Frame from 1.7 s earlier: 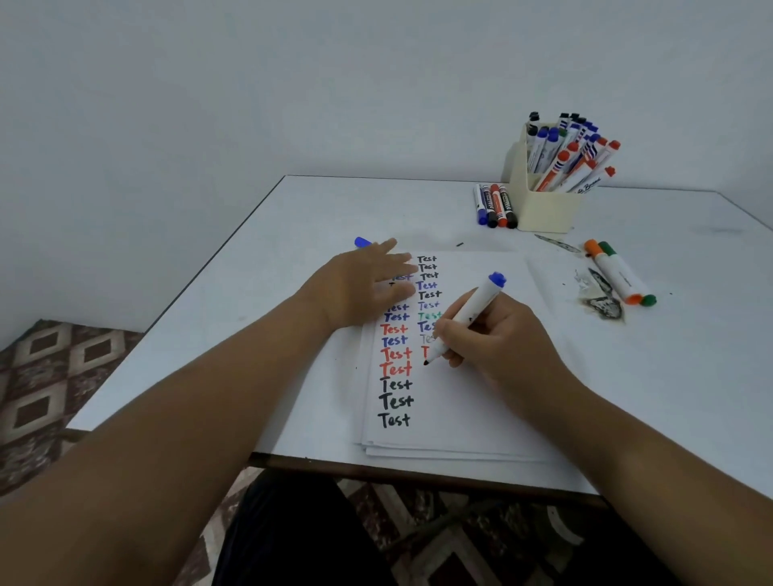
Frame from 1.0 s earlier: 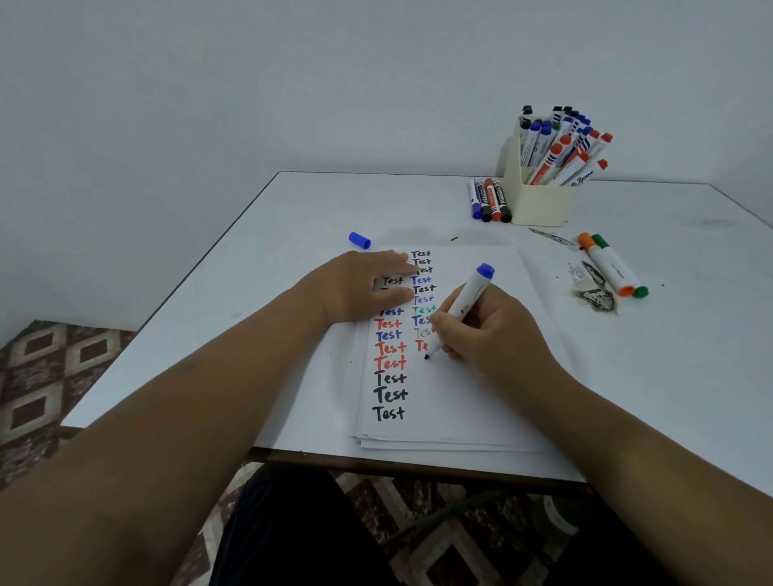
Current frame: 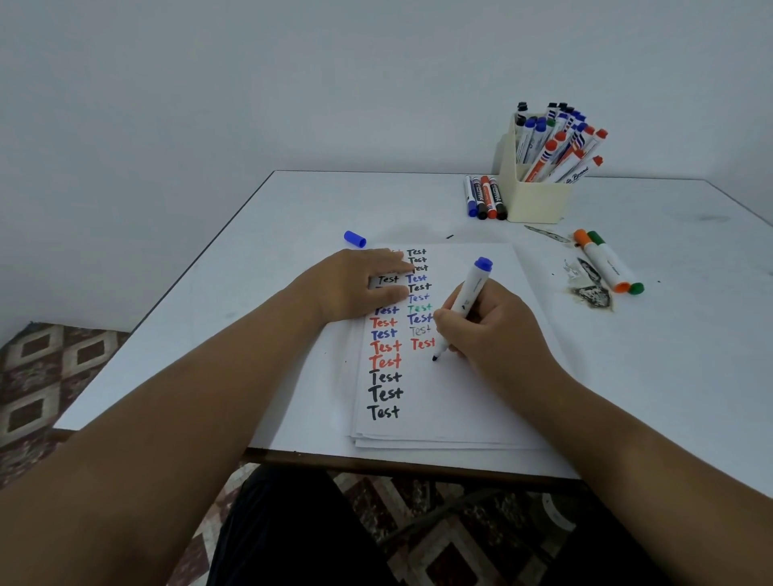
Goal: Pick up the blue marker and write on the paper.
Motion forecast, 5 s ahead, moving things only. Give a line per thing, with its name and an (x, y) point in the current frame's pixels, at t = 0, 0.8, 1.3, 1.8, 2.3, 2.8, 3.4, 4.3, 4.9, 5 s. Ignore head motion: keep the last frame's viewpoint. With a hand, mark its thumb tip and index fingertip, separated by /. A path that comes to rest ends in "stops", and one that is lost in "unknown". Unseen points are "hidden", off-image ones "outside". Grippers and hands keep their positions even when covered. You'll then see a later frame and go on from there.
plain white marker with blue end: (464, 303) (474, 296) (482, 289) (485, 282) (445, 284) (445, 292) (442, 288) (581, 249) (591, 259) (589, 257)
blue marker cap: (355, 239) (355, 239) (361, 246) (367, 254) (387, 271) (396, 283) (396, 276) (564, 240) (582, 236) (581, 237)
left hand: (404, 287)/(411, 264) (404, 289)/(407, 264) (358, 252)/(363, 239) (385, 264)/(368, 259) (404, 286)/(396, 269) (407, 285)/(401, 274) (414, 284)/(418, 239) (533, 281)/(514, 255) (580, 270)/(578, 256) (575, 262)/(571, 253)
right hand: (439, 309)/(449, 318) (448, 303)/(451, 311) (460, 287)/(460, 294) (477, 280)/(470, 273) (448, 288)/(442, 269) (441, 293)/(434, 272) (438, 288)/(429, 270) (609, 269)/(593, 253) (598, 257)/(600, 274) (611, 250)/(612, 258)

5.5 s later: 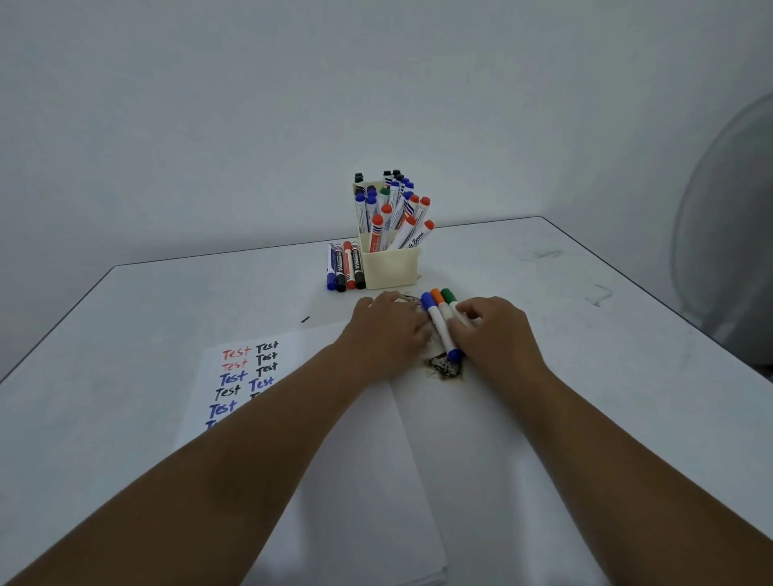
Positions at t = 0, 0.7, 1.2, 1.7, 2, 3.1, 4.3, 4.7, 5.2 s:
blue marker with striped label: (331, 266) (331, 266) (331, 266) (310, 264) (296, 265) (312, 328) (334, 369) (313, 411) (309, 417)
left hand: (428, 323)/(421, 319) (426, 319)/(423, 298) (321, 294)/(322, 273) (295, 277)/(287, 285) (261, 283)/(262, 266) (233, 362)/(252, 308) (222, 440)/(236, 389) (226, 446)/(239, 398) (227, 446)/(241, 396)
right hand: (455, 311)/(459, 306) (458, 310)/(460, 306) (364, 371)/(353, 351) (363, 381)/(352, 368) (363, 380)/(351, 367) (264, 330)/(261, 334) (301, 360)/(298, 378) (245, 464)/(251, 459) (238, 469)/(247, 466)

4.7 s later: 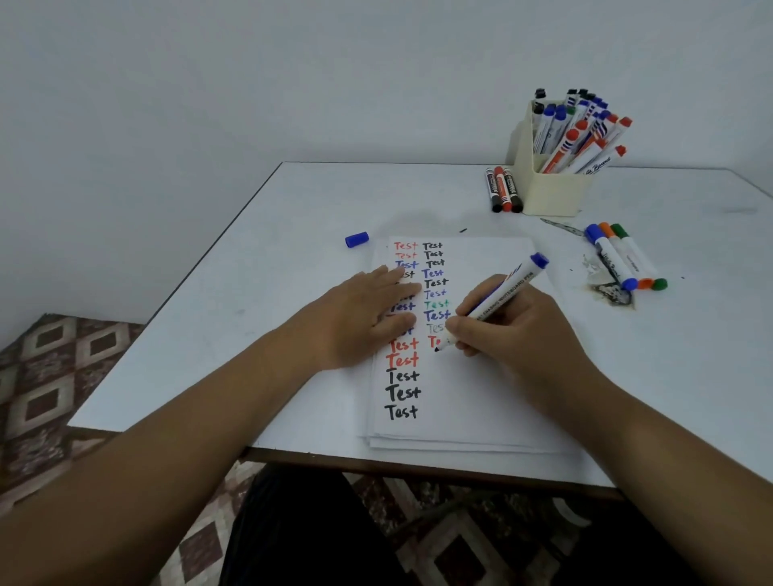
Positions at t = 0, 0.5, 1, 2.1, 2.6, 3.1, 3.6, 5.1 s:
blue marker with striped label: (495, 300) (489, 305) (494, 305) (505, 300) (518, 283) (528, 229) (522, 223) (609, 62)
dark blue marker cap: (356, 239) (356, 239) (356, 239) (356, 239) (366, 239) (401, 237) (440, 240) (580, 113)
left hand: (411, 313)/(416, 280) (412, 313)/(417, 279) (411, 313)/(416, 280) (411, 313)/(417, 281) (371, 252)/(371, 233) (393, 242)/(409, 235) (433, 245)/(451, 237) (431, 239)/(408, 244)
right hand: (450, 321)/(462, 317) (444, 324)/(453, 323) (453, 325)/(462, 326) (463, 323)/(473, 323) (478, 293)/(485, 291) (517, 227)/(514, 216) (502, 220)/(510, 213) (620, 48)/(625, 5)

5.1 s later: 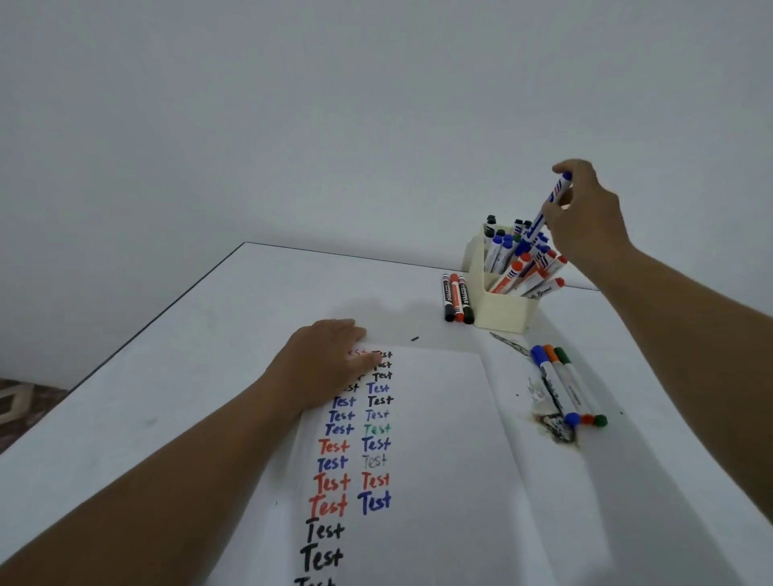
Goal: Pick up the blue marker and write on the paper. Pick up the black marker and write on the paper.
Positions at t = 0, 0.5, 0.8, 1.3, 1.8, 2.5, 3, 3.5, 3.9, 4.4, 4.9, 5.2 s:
blue marker with striped label: (547, 210) (518, 243) hidden hidden hidden hidden hidden hidden hidden hidden hidden hidden
black marker: (447, 298) (447, 298) (447, 298) (445, 296) (424, 292) (387, 325) (376, 317) (393, 309) (399, 315) (442, 313) (470, 337) (450, 383)
left hand: (379, 351)/(357, 349) (378, 350)/(364, 330) (378, 350)/(364, 331) (378, 349)/(364, 327) (375, 334)/(360, 306) (351, 323)/(349, 324) (366, 332)/(343, 296) (366, 335)/(361, 316) (363, 333)/(365, 329) (369, 329)/(343, 308) (369, 328)/(341, 294) (359, 356)/(327, 312)
right hand: (555, 202)/(558, 170) (515, 236)/(509, 233) (501, 210)/(487, 194) (461, 307)/(441, 314) (431, 293)/(420, 288) (441, 319)/(428, 312) (397, 321)/(402, 314) (389, 315)/(394, 307) (387, 319)/(388, 316) (440, 306)/(440, 308) (471, 324)/(462, 325) (436, 385)/(440, 370)

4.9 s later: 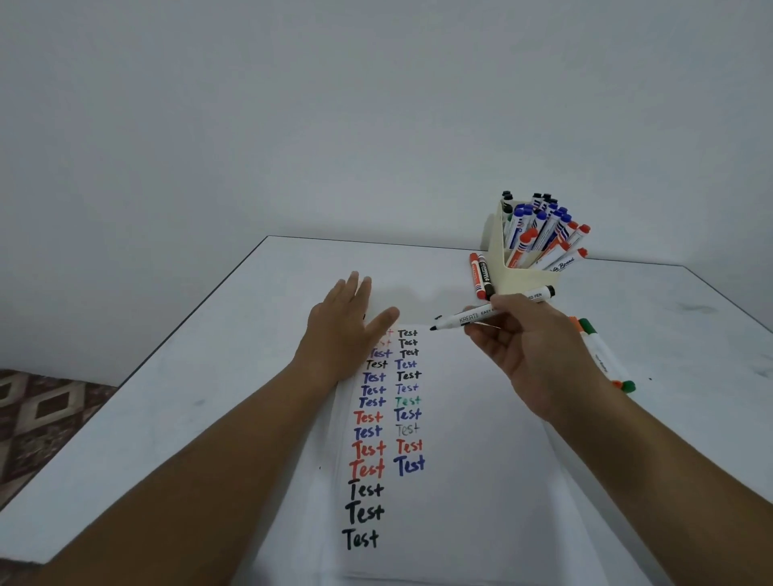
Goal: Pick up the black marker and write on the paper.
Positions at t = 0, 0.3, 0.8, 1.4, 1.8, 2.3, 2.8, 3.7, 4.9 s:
black marker: (493, 309) (475, 352) (468, 420) (457, 435) (462, 433) (466, 431) (470, 426) (510, 391) (487, 380)
black marker cap: hidden (354, 315) (354, 315) (354, 315) (354, 315) (354, 315) (354, 315) (358, 320) (423, 360)
left hand: (394, 308)/(364, 277) (386, 334)/(352, 295) (385, 392)/(347, 333) (386, 392)/(349, 334) (386, 392)/(348, 334) (386, 392)/(348, 333) (385, 392)/(348, 334) (350, 317)/(363, 316) (416, 355)/(445, 319)
right hand: (493, 297)/(484, 299) (462, 355)/(465, 341) (420, 457)/(436, 431) (407, 469)/(419, 462) (415, 469)/(430, 467) (420, 465)/(435, 464) (426, 462)/(442, 463) (497, 378)/(483, 372) (502, 375)/(476, 366)

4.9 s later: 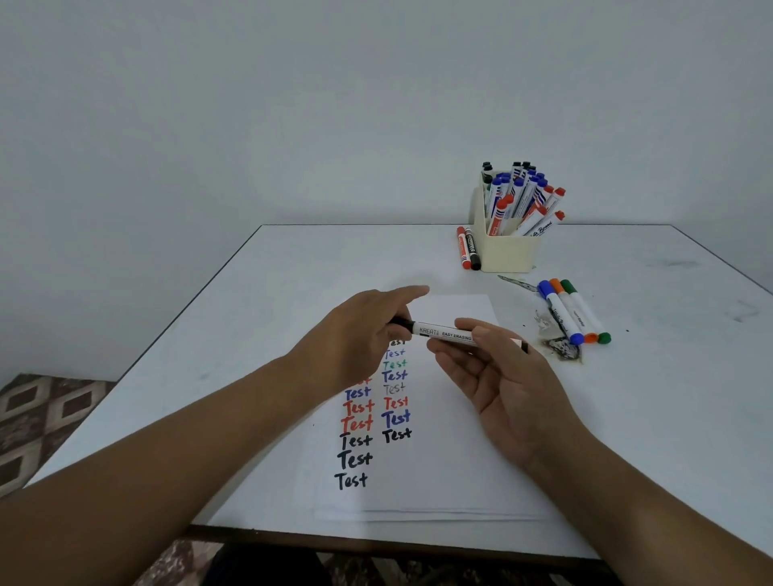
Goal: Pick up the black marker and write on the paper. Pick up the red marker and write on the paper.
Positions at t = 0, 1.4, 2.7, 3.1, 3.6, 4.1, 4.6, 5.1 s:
black marker: (461, 336) (528, 119) (500, 159) stops
black marker cap: (402, 323) (501, 161) hidden hidden hidden hidden hidden hidden
red marker: (464, 248) (464, 248) hidden hidden (387, 252) (402, 262) (457, 309) (452, 369)
left hand: (397, 319)/(422, 284) (386, 308)/(371, 291) (388, 304)/(373, 288) (388, 304)/(372, 287) (378, 287)/(367, 261) (370, 283)/(371, 275) (379, 315)/(365, 297) (397, 324)/(390, 285)
right hand: (474, 330)/(452, 325) (538, 109)/(537, 69) (467, 257)/(454, 257) (464, 252)/(454, 258) (411, 221)/(397, 222) (404, 253)/(400, 250) (470, 286)/(458, 292) (409, 408)/(415, 387)

